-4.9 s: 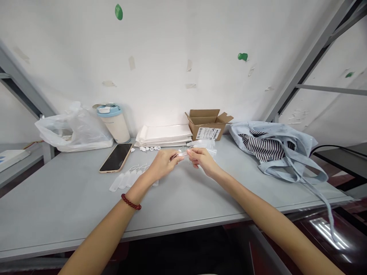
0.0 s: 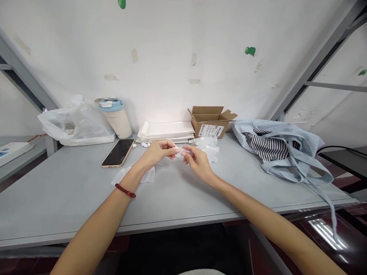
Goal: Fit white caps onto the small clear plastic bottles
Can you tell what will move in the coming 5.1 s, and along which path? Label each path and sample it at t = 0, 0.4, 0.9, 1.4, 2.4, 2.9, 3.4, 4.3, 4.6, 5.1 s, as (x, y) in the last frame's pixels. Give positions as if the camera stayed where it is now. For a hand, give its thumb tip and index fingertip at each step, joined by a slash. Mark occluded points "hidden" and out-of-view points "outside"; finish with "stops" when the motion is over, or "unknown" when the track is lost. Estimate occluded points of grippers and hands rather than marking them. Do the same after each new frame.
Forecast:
small clear plastic bottle: (182, 151) (182, 151) (183, 151) (183, 151) (183, 153) (185, 153) (187, 155) stops
small white cap: (175, 149) (178, 147) (179, 149) (178, 150) (180, 150) stops
left hand: (180, 150)/(177, 151) (181, 145)/(173, 155) (180, 148)/(180, 151) (182, 146)/(175, 157) (181, 148)/(179, 156) (183, 149)/(177, 158) stops
right hand: (184, 153)/(181, 149) (184, 154)/(181, 149) (186, 150)/(182, 150) (185, 153)/(182, 149) (186, 149)/(184, 153) (187, 147)/(187, 156) (186, 150)/(186, 157) (187, 150)/(187, 157) (187, 147)/(195, 157) (187, 152)/(183, 151)

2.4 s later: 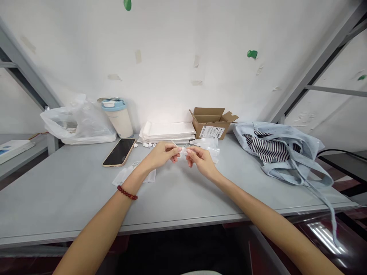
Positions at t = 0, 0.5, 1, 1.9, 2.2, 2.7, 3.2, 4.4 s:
left hand: (183, 148)/(180, 156) (185, 150)/(179, 159) (186, 150)/(180, 159) (186, 151)/(179, 161) (186, 152)/(181, 160) (186, 147)/(180, 161) (186, 153)/(180, 164) (156, 151)/(162, 152)
right hand: (187, 150)/(185, 154) (189, 148)/(189, 157) (188, 150)/(187, 158) (189, 151)/(189, 158) (189, 148)/(196, 158) (189, 152)/(184, 151) (188, 148)/(199, 156) (173, 171)/(168, 166)

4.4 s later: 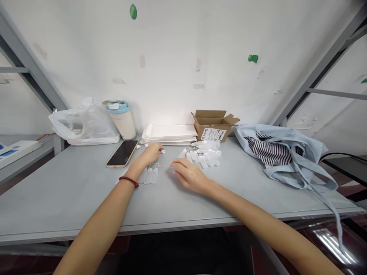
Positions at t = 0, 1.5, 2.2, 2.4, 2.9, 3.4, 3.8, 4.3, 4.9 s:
small clear plastic bottle: (155, 176) (168, 167) (177, 158) (176, 158) (178, 158) (181, 156) (183, 154) stops
small white cap: (163, 151) hidden (167, 161) (170, 157) (173, 158) (176, 156) (177, 152) (179, 153) (181, 154)
right hand: (175, 172)/(170, 168) (172, 173)/(172, 173) (182, 162)/(183, 164) (182, 162)/(183, 162) (184, 161)/(179, 158) (185, 158)/(182, 157) (188, 154)/(185, 152) (189, 154)/(185, 153) (189, 154)/(185, 158)

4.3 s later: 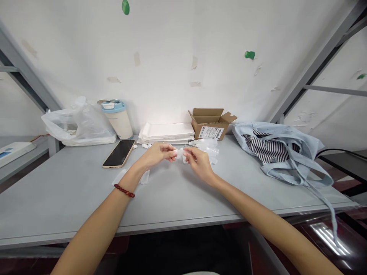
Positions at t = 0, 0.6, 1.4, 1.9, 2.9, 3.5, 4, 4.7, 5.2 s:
small clear plastic bottle: (181, 154) (182, 154) (181, 154) (183, 156) (184, 156) (188, 151) (189, 155) stops
small white cap: (176, 152) (178, 153) (178, 152) (181, 153) (182, 152) (184, 148) (188, 151) stops
left hand: (179, 153)/(178, 155) (180, 152)/(174, 161) (180, 150)/(175, 160) (181, 152)/(177, 161) (183, 155)/(178, 163) (163, 150)/(166, 153) (148, 151)/(158, 146) (153, 154)/(157, 153) (154, 153)/(156, 154)
right hand: (186, 153)/(182, 152) (186, 153)/(182, 157) (184, 155)/(179, 152) (184, 151)/(189, 161) (185, 149)/(194, 158) (188, 149)/(187, 152) (187, 155)/(186, 151) (163, 179)/(161, 174) (146, 173)/(154, 180)

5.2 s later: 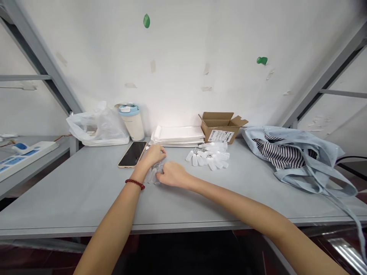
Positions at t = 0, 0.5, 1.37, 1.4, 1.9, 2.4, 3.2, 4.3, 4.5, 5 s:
small clear plastic bottle: (158, 173) (186, 165) (198, 158) (197, 158) (199, 159) (200, 159) (201, 159) (199, 158) (202, 159) (203, 159)
small white cap: (164, 152) (168, 146) (191, 153) (191, 153) (193, 155) (194, 154) (194, 155) (193, 156) (196, 155) (196, 154)
left hand: (165, 155)/(166, 156) (172, 151)/(173, 146) (192, 154)/(191, 149) (192, 154)/(191, 150) (196, 155)/(193, 161) (198, 154)/(194, 160) (196, 154)/(189, 163) (197, 153)/(184, 163) (198, 153)/(190, 163) (198, 154)/(193, 162)
right hand: (159, 174)/(166, 181) (187, 173)/(194, 177) (198, 155)/(194, 162) (198, 155)/(194, 162) (196, 157)/(199, 163) (196, 154)/(199, 162) (195, 157)/(199, 166) (192, 160)/(199, 166) (196, 155)/(199, 164) (200, 150)/(199, 163)

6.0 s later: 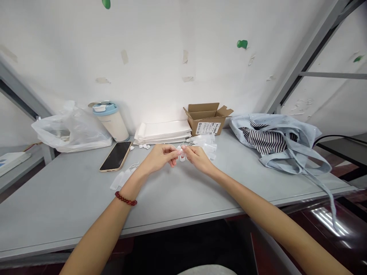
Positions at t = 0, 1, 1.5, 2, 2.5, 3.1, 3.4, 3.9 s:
small clear plastic bottle: (182, 155) (179, 152) (179, 154) (179, 154) (180, 155) (193, 145) (192, 144) (192, 149)
small white cap: (179, 150) (177, 150) (178, 151) (177, 151) (177, 153) (189, 141) (189, 141) hidden
small white cap: hidden hidden hidden hidden hidden (133, 147) (133, 147) (141, 149)
left hand: (183, 152)/(178, 159) (182, 147)/(173, 160) (181, 149)/(176, 159) (181, 149)/(175, 160) (181, 152)/(175, 161) (133, 147)/(136, 146) (132, 151)/(137, 147) (139, 152)/(143, 151)
right hand: (183, 145)/(188, 158) (176, 155)/(182, 159) (180, 149)/(180, 160) (178, 150)/(180, 161) (179, 150)/(180, 161) (192, 145)/(191, 143) (191, 146)/(190, 139) (171, 169)/(167, 165)

